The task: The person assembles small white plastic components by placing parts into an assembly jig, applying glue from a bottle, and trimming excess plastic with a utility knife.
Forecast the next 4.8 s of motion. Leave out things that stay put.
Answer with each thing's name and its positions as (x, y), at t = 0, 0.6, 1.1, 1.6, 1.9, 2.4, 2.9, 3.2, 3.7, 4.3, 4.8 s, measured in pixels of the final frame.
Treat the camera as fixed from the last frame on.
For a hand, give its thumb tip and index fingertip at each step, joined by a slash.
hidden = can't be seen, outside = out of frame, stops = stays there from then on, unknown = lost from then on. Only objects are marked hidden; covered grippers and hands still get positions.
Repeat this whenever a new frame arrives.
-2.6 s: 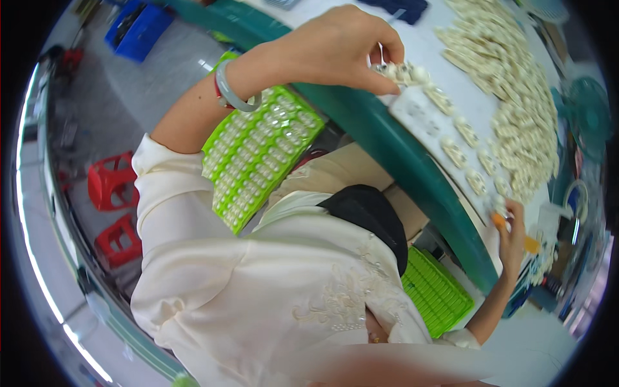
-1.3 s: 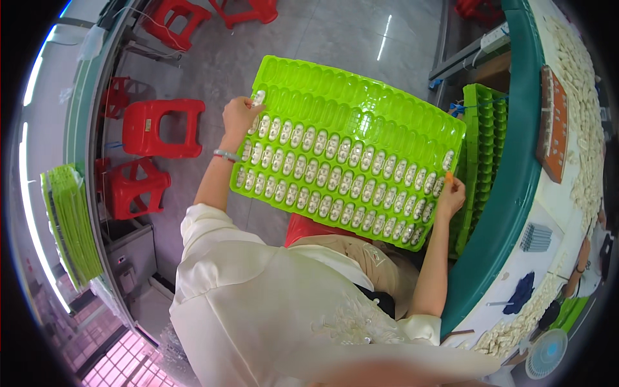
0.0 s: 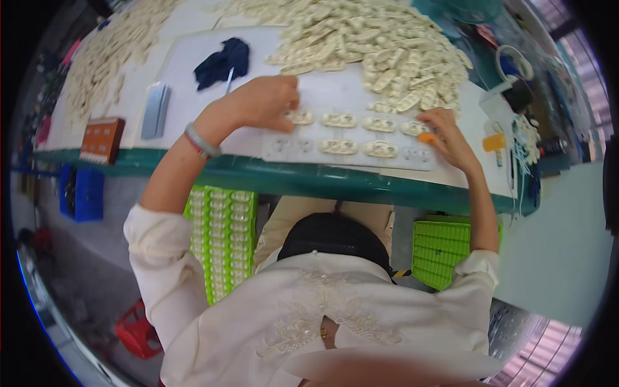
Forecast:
white plastic shell: (300, 118) (148, 242) (202, 325) (191, 318) (190, 318) stops
white plastic shell: (416, 129) (232, 237) (180, 196) (176, 203) stops
white plastic shell: (339, 120) (339, 120) (339, 120) (339, 120) (339, 120) (348, 119) (142, 179) (188, 316) (194, 319) hidden hidden
white plastic shell: (380, 149) (380, 149) (380, 149) (380, 149) (380, 149) (385, 146) (242, 236) (187, 207) (177, 212) stops
left hand: (287, 127)/(287, 111) (161, 247)/(156, 236) (211, 325)/(214, 327) (200, 316)/(201, 321) (174, 286)/(166, 289) (335, 128)/(335, 112) (159, 193)/(150, 179) (197, 317)/(195, 316) (202, 315)/(203, 322) (177, 243)/(165, 241) (336, 156)/(335, 136)
right hand: (432, 141)/(421, 123) (264, 226)/(255, 213) (193, 194)/(196, 184) (247, 212)/(243, 208) (308, 186)/(304, 170) (405, 159)/(391, 138) (263, 232)/(248, 221) (196, 208)/(194, 196) (206, 210)/(205, 201) (349, 145)/(348, 122) (396, 133)/(387, 114)

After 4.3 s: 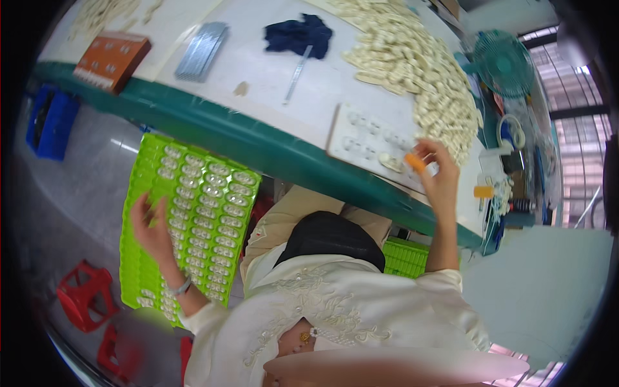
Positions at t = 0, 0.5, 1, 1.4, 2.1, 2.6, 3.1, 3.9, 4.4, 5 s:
white plastic shell: (391, 163) (390, 164) (338, 171) (205, 268) (155, 278) (152, 280) (152, 280) hidden hidden hidden
white plastic shell: hidden (416, 153) (428, 166) (189, 173) (190, 172) (175, 170) (174, 172) hidden hidden hidden
left hand: (168, 209)/(153, 203) (380, 170)/(385, 152) (334, 194)/(331, 170) (212, 274)/(207, 267) (162, 274)/(156, 282) (151, 293)/(146, 299) (151, 297)/(142, 295) (297, 70)/(300, 42) (360, 101)/(367, 72) (371, 105)/(380, 97)
right hand: (404, 166)/(412, 148) (423, 166)/(424, 148) (418, 184)/(428, 163) (195, 184)/(193, 167) (194, 178)/(195, 162) (178, 178)/(180, 162) (204, 172)/(205, 161) (359, 218)/(361, 195) (391, 105)/(390, 83) (438, 111)/(432, 104)

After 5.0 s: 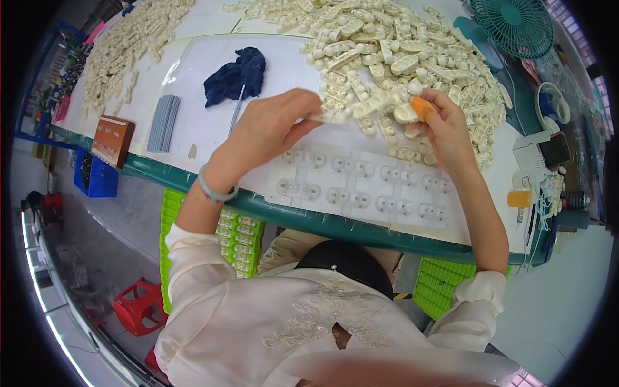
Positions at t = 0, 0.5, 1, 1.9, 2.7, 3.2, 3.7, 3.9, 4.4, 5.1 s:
white plastic shell: (329, 117) (304, 158) stops
white plastic shell: hidden hidden (364, 154) (350, 166) (359, 164) stops
white plastic shell: hidden (375, 153) (420, 157) (400, 174) stops
white plastic shell: (406, 112) (407, 163) (443, 183) (451, 178) (438, 184) stops
white plastic shell: hidden hidden hidden hidden hidden (310, 138) (299, 191) (307, 196) (296, 190) (296, 190)
white plastic shell: hidden hidden hidden hidden hidden hidden (376, 170) (346, 201) stops
left hand: (311, 129)/(315, 117) (334, 175)/(346, 132) (361, 173)/(378, 147) (355, 182)/(364, 158) (375, 132)/(394, 126) (299, 154)/(310, 126) (301, 203)/(304, 182) (310, 210)/(315, 187) (301, 118)/(305, 96) (360, 191)/(379, 182)
right hand: (417, 104)/(410, 95) (417, 151)/(410, 136) (440, 161)/(433, 152) (441, 192)/(450, 170) (439, 194)/(442, 174) (389, 139)/(389, 132) (375, 184)/(375, 161) (353, 217)/(352, 191) (346, 151)/(355, 124) (442, 223)/(441, 201)

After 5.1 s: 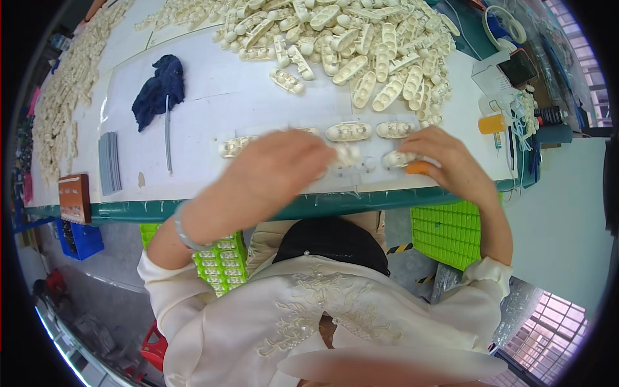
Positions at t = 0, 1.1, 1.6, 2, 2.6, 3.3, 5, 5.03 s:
white plastic shell: (340, 155) hidden (350, 167) stops
clear glue bottle with needle tip: hidden (490, 98) (491, 141) (415, 189) (380, 199) (476, 107) (314, 148) (314, 148)
left hand: (306, 164)/(323, 148) (496, 103)/(503, 76) (506, 131)/(512, 80) (429, 156)/(437, 114) (368, 143)/(386, 157) (150, 37)/(167, 39) (201, 55)/(184, 80) (202, 55)/(184, 80)
right hand: (410, 170)/(402, 147) (481, 148)/(488, 141) (488, 160)/(484, 126) (381, 205)/(392, 167) (354, 216)/(371, 166) (492, 138)/(476, 93) (284, 169)/(309, 115) (283, 169)/(309, 115)

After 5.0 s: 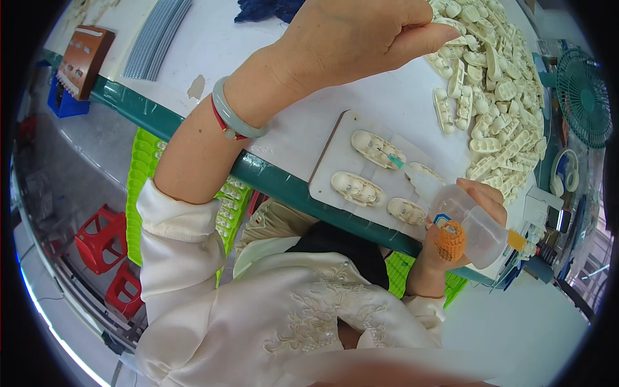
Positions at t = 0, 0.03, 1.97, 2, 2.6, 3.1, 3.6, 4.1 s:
clear glue bottle with needle tip: (464, 223) (464, 222) (479, 259) (478, 259) (483, 268) (476, 257) (476, 253) (481, 268)
left hand: (448, 33)/(400, 26) (448, 33)/(400, 26) (422, 25)/(399, 31) (418, 24)/(397, 29) (405, 31)/(391, 26) (412, 12)/(388, 16) (391, 17)/(384, 10) (393, 21)/(377, 16)
right hand: (426, 217)/(471, 185) (426, 217)/(471, 184) (477, 239)/(487, 233) (476, 239)/(486, 232) (477, 241)/(489, 243) (461, 238)/(481, 235) (464, 236)/(482, 230) (482, 250)/(494, 247)

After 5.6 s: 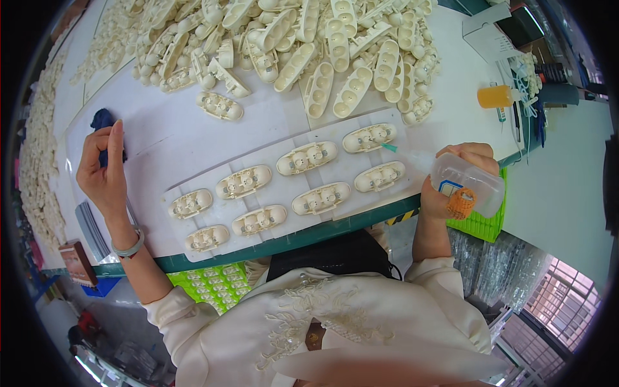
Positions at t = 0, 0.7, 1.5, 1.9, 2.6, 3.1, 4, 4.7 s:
clear glue bottle with needle tip: (465, 184) (471, 180) (308, 258) (308, 257) (348, 249) (378, 245) (391, 237) (431, 220)
left hand: (117, 129)/(116, 139) (116, 131)/(117, 139) (120, 109)/(118, 126) (119, 110)/(117, 129) (115, 116)/(115, 131) (120, 111)/(116, 132) (124, 115)/(121, 121) (119, 116)/(118, 123)
right hand: (453, 179)/(461, 149) (456, 167)/(466, 150) (303, 241)/(288, 236) (299, 247)/(284, 237) (331, 245)/(329, 223) (361, 238)/(364, 220) (366, 231)/(382, 207) (416, 214)/(424, 195)

